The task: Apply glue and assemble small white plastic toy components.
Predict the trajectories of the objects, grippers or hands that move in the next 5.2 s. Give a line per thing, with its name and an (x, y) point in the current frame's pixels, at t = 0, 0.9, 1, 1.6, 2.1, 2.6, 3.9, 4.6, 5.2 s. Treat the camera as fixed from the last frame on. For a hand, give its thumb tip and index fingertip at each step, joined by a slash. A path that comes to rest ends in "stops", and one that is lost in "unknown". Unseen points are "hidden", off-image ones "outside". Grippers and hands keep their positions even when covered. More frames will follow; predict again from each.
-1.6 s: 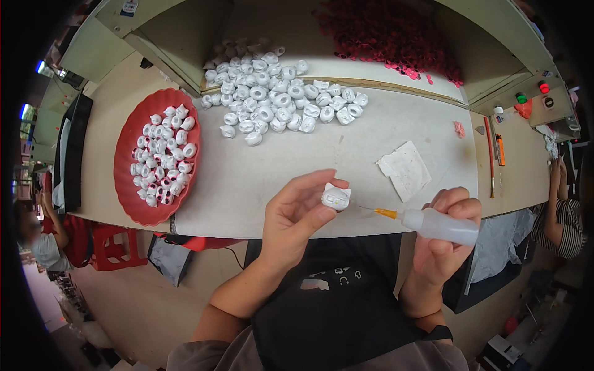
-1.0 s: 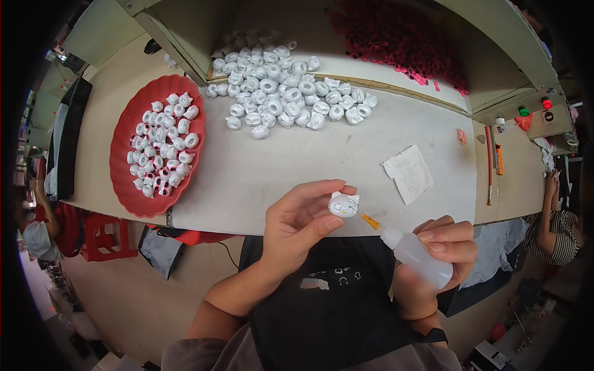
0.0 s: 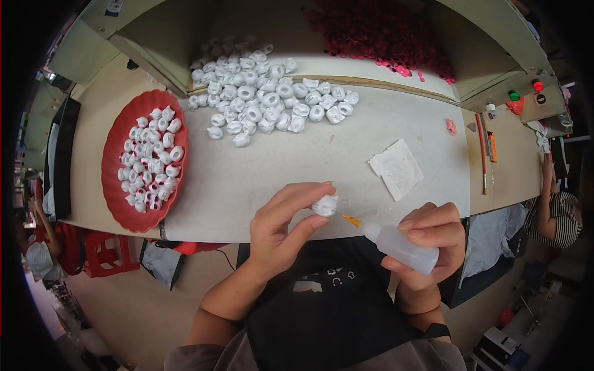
translucent glue bottle with orange needle tip: (403, 247) (395, 86) (409, 146) (390, 204) (382, 214) (378, 215) (421, 198) (419, 253) (406, 256)
white plastic toy cat head: (325, 204) (285, 173) (308, 175) (343, 201) (345, 212) (346, 211) hidden hidden hidden
white plastic toy cat head: (352, 97) (352, 97) (352, 97) (352, 97) (352, 97) (352, 97) (360, 99) (333, 198) (330, 199)
tiny pink toy sunglasses: hidden (355, 91) (362, 148) (345, 211) (344, 220) (345, 219) hidden hidden hidden
left hand: (322, 222)/(322, 185) (285, 189)/(277, 155) (306, 192)/(299, 158) (341, 216)/(344, 192) (336, 226)/(342, 202) (339, 222)/(345, 204) (360, 112)/(365, 92) (334, 216)/(326, 173) (332, 219)/(323, 179)
right hand: (375, 261)/(413, 233) (370, 92)/(372, 93) (376, 145)/(375, 144) (359, 208)/(365, 201) (346, 227)/(348, 197) (349, 221)/(351, 198) (420, 208)/(420, 174) (392, 269)/(436, 241) (373, 270)/(420, 251)

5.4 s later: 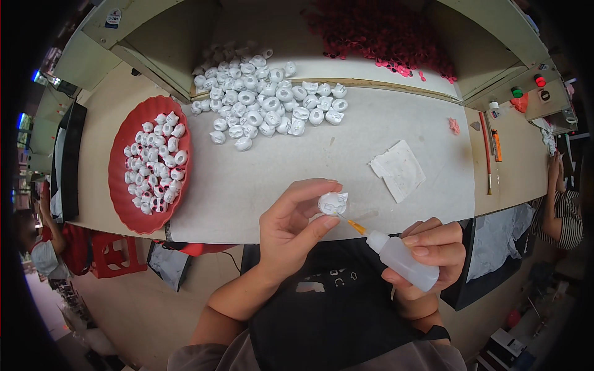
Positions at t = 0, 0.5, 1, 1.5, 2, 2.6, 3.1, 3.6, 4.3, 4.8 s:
translucent glue bottle with orange needle tip: (405, 262) (397, 261) (417, 105) (375, 47) (412, 155) (386, 213) (377, 223) (376, 219) (318, 227) (404, 216)
white plastic toy cat head: (333, 203) (334, 206) (255, 177) (253, 177) (306, 179) (344, 207) (342, 220) (339, 221) (282, 236) hidden
tiny pink toy sunglasses: hidden hidden hidden hidden (366, 153) (346, 214) (342, 228) (339, 229) hidden hidden
left hand: (334, 221)/(328, 184) (333, 222)/(335, 190) (261, 193)/(247, 157) (255, 193)/(242, 160) (305, 196)/(297, 160) (339, 220)/(348, 198) (332, 230)/(337, 206) (333, 231)/(338, 211) (281, 245)/(276, 230) (306, 124)/(307, 107)
right hand: (371, 275)/(415, 254) (368, 276)/(409, 252) (398, 111)/(404, 100) (364, 53)/(367, 43) (376, 152)/(380, 150) (356, 215)/(361, 208) (341, 232)/(347, 203) (343, 231)/(345, 208) (291, 244)/(285, 219) (380, 219)/(388, 177)

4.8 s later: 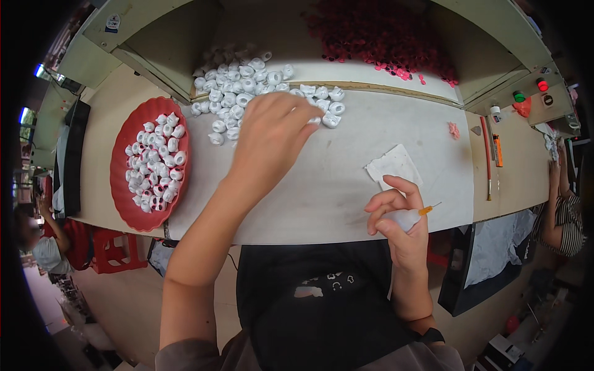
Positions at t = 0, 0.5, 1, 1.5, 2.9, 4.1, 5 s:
translucent glue bottle with orange needle tip: (399, 221) (405, 220) (406, 219) (398, 270) (399, 234) (376, 209) (377, 226)
white plastic toy cat head: (336, 94) (346, 92) (314, 187) (322, 210) (319, 205) (327, 201) (342, 231)
tiny pink toy sunglasses: hidden hidden hidden hidden hidden (329, 212) (342, 239)
left hand: (303, 127)/(305, 110) (343, 100)/(345, 95) (313, 195)/(313, 170) (322, 229)/(320, 192) (319, 219)/(320, 186) (324, 214)/(326, 188) (330, 243)/(340, 222)
right hand: (375, 223)/(384, 181) (406, 229)/(409, 188) (398, 233)/(412, 204) (365, 286)/(413, 262) (379, 245)/(412, 218) (344, 215)/(348, 211) (343, 242)/(344, 217)

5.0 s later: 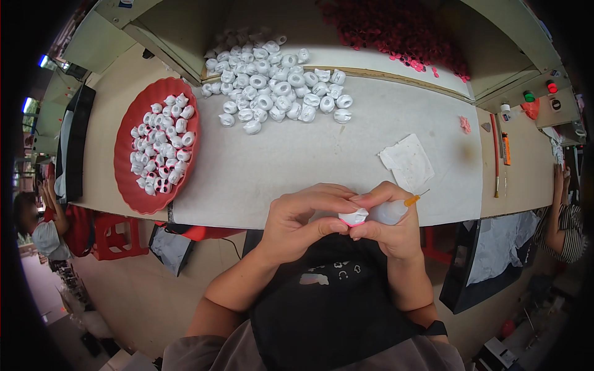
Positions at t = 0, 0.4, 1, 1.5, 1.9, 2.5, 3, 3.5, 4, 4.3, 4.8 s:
translucent glue bottle with orange needle tip: (388, 212) (385, 214) (356, 208) (359, 192) (424, 198) (418, 210) (416, 254) (409, 255) (401, 259) (402, 247) (389, 51)
white plastic toy cat head: (353, 216) (350, 210) (322, 214) (163, 174) hidden hidden hidden hidden hidden hidden hidden
white plastic toy cat head: (343, 116) (343, 116) (343, 116) (343, 116) (340, 113) (341, 181) (331, 194) (330, 195) (337, 200) (327, 193) (238, 154)
tiny pink toy sunglasses: (353, 224) (351, 219) (323, 223) hidden hidden hidden hidden hidden hidden hidden hidden
left hand: (340, 228)/(351, 207) (340, 224)/(347, 205) (320, 228)/(318, 207) (182, 184)/(164, 159) (331, 125)/(349, 116) (340, 198)/(345, 176) (331, 214)/(330, 174) (331, 215)/(330, 175) (335, 216)/(339, 185) (324, 209)/(327, 176) (244, 171)/(226, 138)
right hand: (353, 227)/(355, 202) (352, 223)/(355, 199) (325, 228)/(324, 204) (334, 202)/(336, 158) (429, 207)/(423, 168) (414, 224)/(422, 192) (380, 272)/(432, 247) (373, 269)/(423, 251) (364, 274)/(414, 254) (371, 262)/(417, 237) (373, 57)/(381, 48)

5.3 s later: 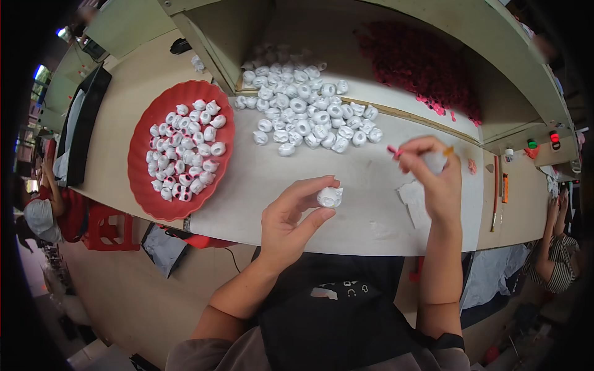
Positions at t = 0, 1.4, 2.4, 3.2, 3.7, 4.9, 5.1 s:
translucent glue bottle with orange needle tip: (433, 161) (408, 241) (408, 233) (389, 251) (423, 237) (446, 265) (431, 276)
white plastic toy cat head: (329, 197) (383, 242) (375, 234) (356, 257) hidden hidden hidden
white plastic toy cat head: (375, 134) (375, 134) (375, 134) (375, 134) (375, 134) (364, 220) (368, 223)
tiny pink toy sunglasses: (394, 151) (376, 248) (377, 238) (357, 260) hidden hidden hidden
left hand: (331, 213)/(327, 178) (366, 253)/(376, 233) (363, 242)/(370, 224) (351, 264)/(357, 247) (318, 161)/(324, 134) (364, 235)/(365, 205) (366, 239)/(370, 207)
right hand: (401, 156)/(403, 149) (376, 250)/(381, 227) (372, 239)/(381, 220) (359, 259)/(362, 239) (410, 242)/(424, 210) (438, 275)/(457, 254) (404, 289)/(443, 272)

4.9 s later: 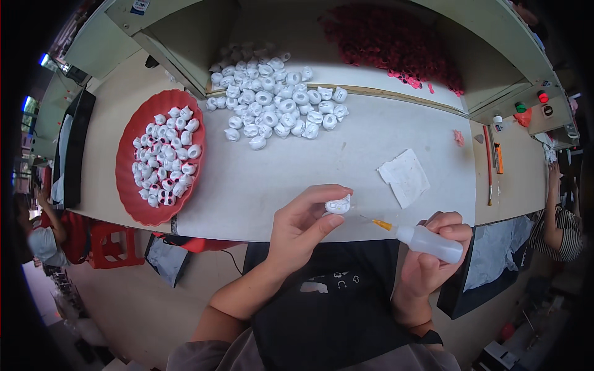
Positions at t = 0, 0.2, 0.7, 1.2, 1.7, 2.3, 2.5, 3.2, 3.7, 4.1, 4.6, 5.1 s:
translucent glue bottle with orange needle tip: (432, 244) (414, 257) (411, 257) (408, 257) (403, 255) (387, 59) (371, 46) (404, 107) (406, 196) (398, 218) (390, 214) (379, 229)
white plastic toy cat head: (338, 204) (343, 207) (344, 209) (344, 209) (344, 207) (276, 171) (279, 175) (304, 177) (333, 175) (341, 197) (344, 210) (347, 221)
tiny pink toy sunglasses: hidden hidden hidden hidden hidden hidden hidden (368, 102) (372, 189) (355, 219) (347, 216) (347, 230)
left hand: (339, 220)/(336, 188) (341, 223)/(341, 190) (344, 227)/(345, 193) (344, 226)/(345, 194) (342, 221)/(347, 193) (279, 186)/(268, 152) (281, 191)/(272, 157) (308, 194)/(302, 159) (332, 198)/(329, 164) (337, 211)/(340, 187) (344, 225)/(348, 201) (341, 234)/(347, 213)
right hand: (422, 255)/(445, 230) (386, 273)/(428, 251) (383, 271)/(426, 250) (379, 271)/(422, 250) (377, 266)/(415, 244) (373, 64)/(377, 57) (364, 52)/(369, 43) (379, 102)/(381, 106) (374, 191)/(376, 183) (364, 220)/(368, 213) (358, 217)/(365, 213) (349, 237)/(353, 206)

